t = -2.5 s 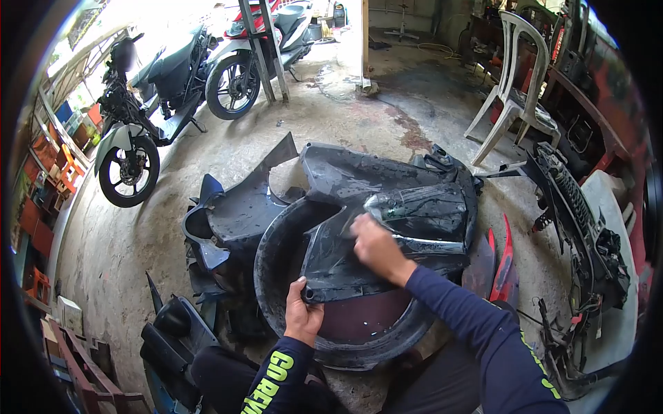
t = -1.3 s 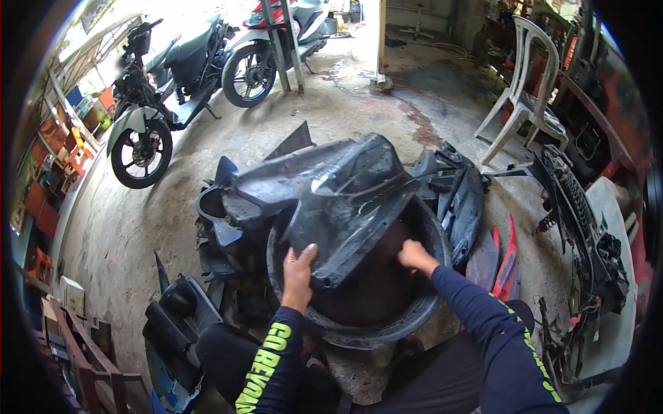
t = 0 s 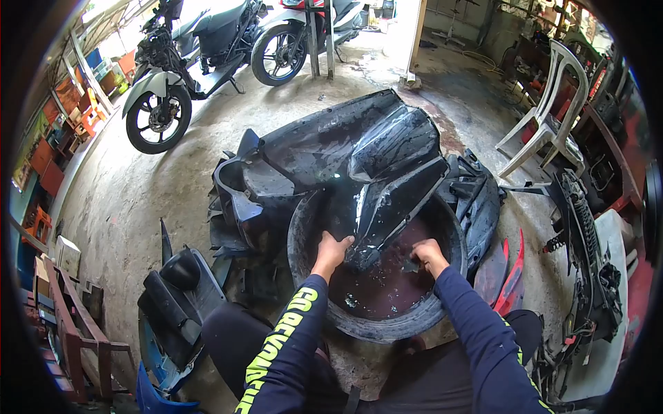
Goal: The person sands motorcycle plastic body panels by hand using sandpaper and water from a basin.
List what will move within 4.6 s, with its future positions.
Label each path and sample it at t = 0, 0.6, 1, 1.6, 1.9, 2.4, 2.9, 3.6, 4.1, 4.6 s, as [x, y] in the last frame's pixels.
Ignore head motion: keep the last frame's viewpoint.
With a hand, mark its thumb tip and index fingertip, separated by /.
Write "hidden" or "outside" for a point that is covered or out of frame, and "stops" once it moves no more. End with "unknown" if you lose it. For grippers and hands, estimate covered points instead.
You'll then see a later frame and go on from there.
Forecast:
large glossy black motorcycle body panel: [357, 166] [360, 166] [360, 169] [361, 173] [366, 179] [370, 183] [373, 178] [385, 183] [389, 177] [396, 186]
small dark piece of sandpaper: [413, 257] [374, 195] [415, 268] [373, 189] [388, 226] [387, 236] [388, 234] hidden hidden hidden
left hand: [352, 235]/[328, 231] [353, 236]/[334, 232] [357, 248]/[327, 228] [357, 232]/[328, 228] [347, 216]/[342, 218] [358, 222]/[352, 218] [345, 197]/[349, 206] [416, 244]/[420, 235] [413, 278]/[413, 256] [341, 197]/[328, 173]
right hand: [411, 251]/[412, 244] [377, 192]/[376, 177] [419, 259]/[419, 258] [378, 189]/[375, 175] [399, 219]/[389, 206] [397, 230]/[386, 217] [399, 229]/[385, 218] [394, 230]/[419, 198] [392, 239]/[416, 207] [412, 243]/[429, 209]

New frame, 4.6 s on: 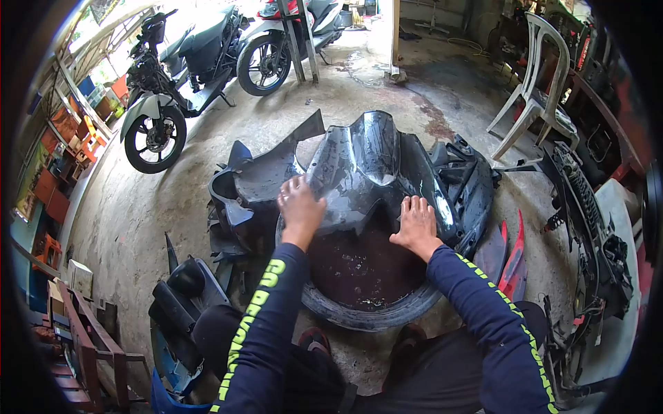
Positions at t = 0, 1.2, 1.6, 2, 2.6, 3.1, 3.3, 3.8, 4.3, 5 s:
large glossy black motorcycle body panel: [371, 178] [348, 146] [338, 151] [334, 145] [338, 142] [348, 160] [356, 158] [359, 166] [355, 169] [360, 167]
small dark piece of sandpaper: hidden hidden [379, 200] [380, 199] [381, 198] [383, 197] [369, 192] [365, 205] [349, 219] [358, 184]
left hand: [319, 194]/[304, 172] [321, 212]/[309, 197] [324, 217]/[311, 206] [319, 215]/[307, 207] [317, 212]/[308, 206] [311, 214]/[308, 202] [309, 216]/[310, 209] [293, 205]/[306, 203] [333, 224]/[349, 223] [322, 209]/[343, 205]
right hand: [395, 232]/[409, 197] [410, 249]/[411, 248] [385, 193]/[379, 182] [412, 244]/[414, 245] [406, 230]/[402, 224] [392, 202]/[380, 194] [375, 202]/[368, 182] [377, 226]/[367, 196] [362, 234]/[352, 205] [363, 202]/[359, 179]

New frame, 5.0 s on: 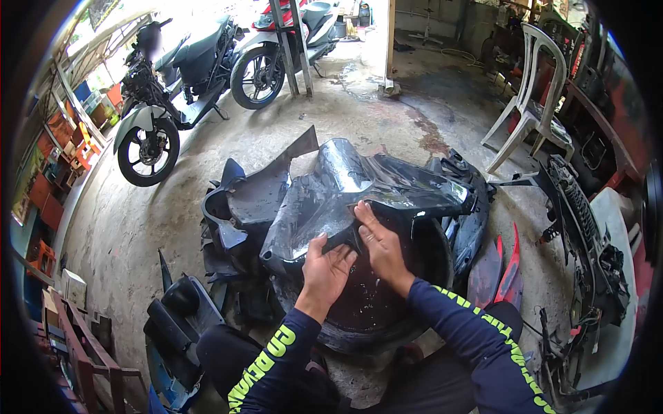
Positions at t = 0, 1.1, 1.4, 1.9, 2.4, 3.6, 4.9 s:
small dark piece of sandpaper: [355, 211] [351, 218] [350, 220] [342, 233] [329, 247] [363, 218] [370, 217]
left hand: [319, 236]/[339, 232] [319, 234]/[340, 231] [318, 231]/[340, 229] [315, 220]/[335, 218] [311, 220]/[332, 216] [316, 216]/[339, 214] [324, 224]/[339, 227]
right hand: [360, 229]/[357, 206] [357, 233]/[351, 213] [356, 235]/[351, 216] [357, 247]/[349, 223] [345, 260]/[335, 238] [362, 229]/[364, 206] [368, 228]/[368, 209]

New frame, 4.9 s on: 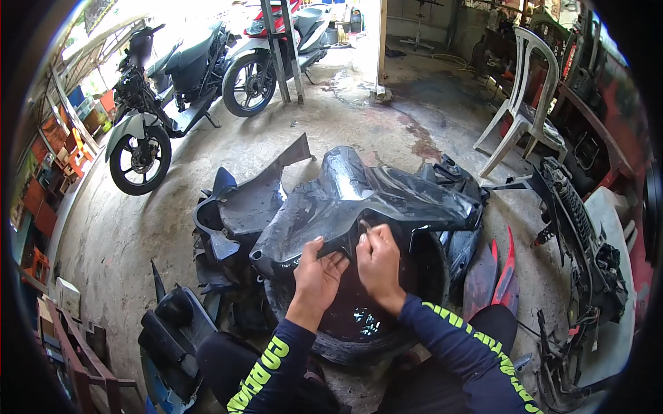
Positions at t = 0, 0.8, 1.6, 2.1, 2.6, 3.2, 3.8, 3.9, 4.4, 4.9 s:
small dark piece of sandpaper: [364, 227] [359, 243] [359, 244] [351, 247] [339, 257] [358, 225] [349, 243] [346, 250] [354, 234] [353, 236]
left hand: [317, 235]/[332, 238] [315, 237]/[330, 240] [310, 231]/[329, 230] [308, 230]/[321, 229] [306, 229]/[317, 228] [307, 230]/[319, 230] stops
right hand: [362, 238]/[362, 219] [358, 251]/[358, 255] [355, 262]/[350, 229] [354, 265]/[343, 235] [347, 272]/[333, 244] [361, 241]/[352, 214] [355, 262]/[345, 236] [352, 257]/[343, 233] [359, 254]/[343, 231] [359, 250]/[348, 224]

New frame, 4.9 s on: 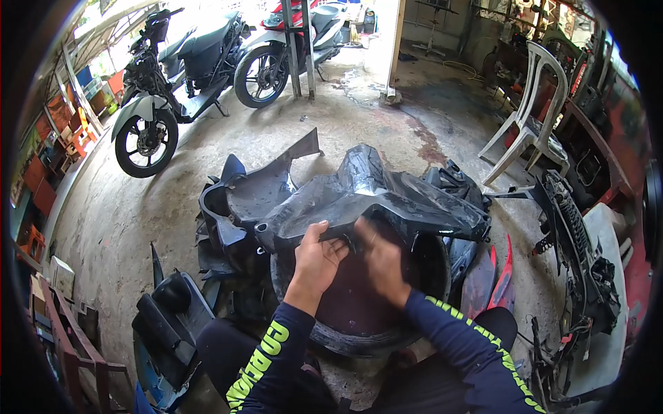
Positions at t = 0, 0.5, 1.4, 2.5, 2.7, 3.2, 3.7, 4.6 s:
small dark piece of sandpaper: [366, 228] [373, 227] [374, 234] [372, 235] [369, 247] [370, 244] [371, 246] [376, 215]
right hand: [370, 242]/[362, 216] [371, 242]/[365, 214] [371, 246]/[363, 217] [372, 248]/[365, 222] [361, 259]/[354, 235] [364, 257]/[355, 234] [366, 257]/[360, 233] [377, 228]/[371, 208]

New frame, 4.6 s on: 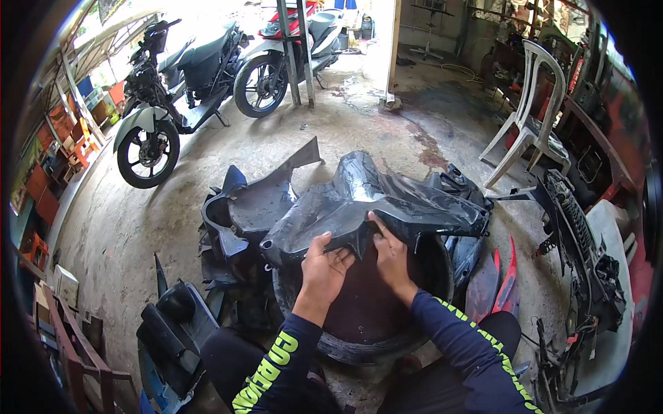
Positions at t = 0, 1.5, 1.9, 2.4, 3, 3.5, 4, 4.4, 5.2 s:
small dark piece of sandpaper: [377, 224] [367, 231] [365, 241] [382, 228] [394, 223] [400, 223] [396, 219] [382, 232] [376, 240]
left hand: [326, 231]/[339, 231] [328, 234]/[340, 234] [326, 234]/[339, 233] [335, 234]/[354, 233] [303, 241]/[325, 239] [340, 238]/[346, 232] [343, 240]/[351, 234] [338, 235]/[345, 231] [328, 235]/[346, 229]
right hand: [378, 237]/[372, 217] [367, 243]/[369, 217] [365, 258]/[364, 236] [375, 237]/[377, 220] [389, 225]/[388, 211] [391, 231]/[392, 215] [395, 227]/[395, 212] [384, 245]/[380, 226] [383, 250]/[375, 230]

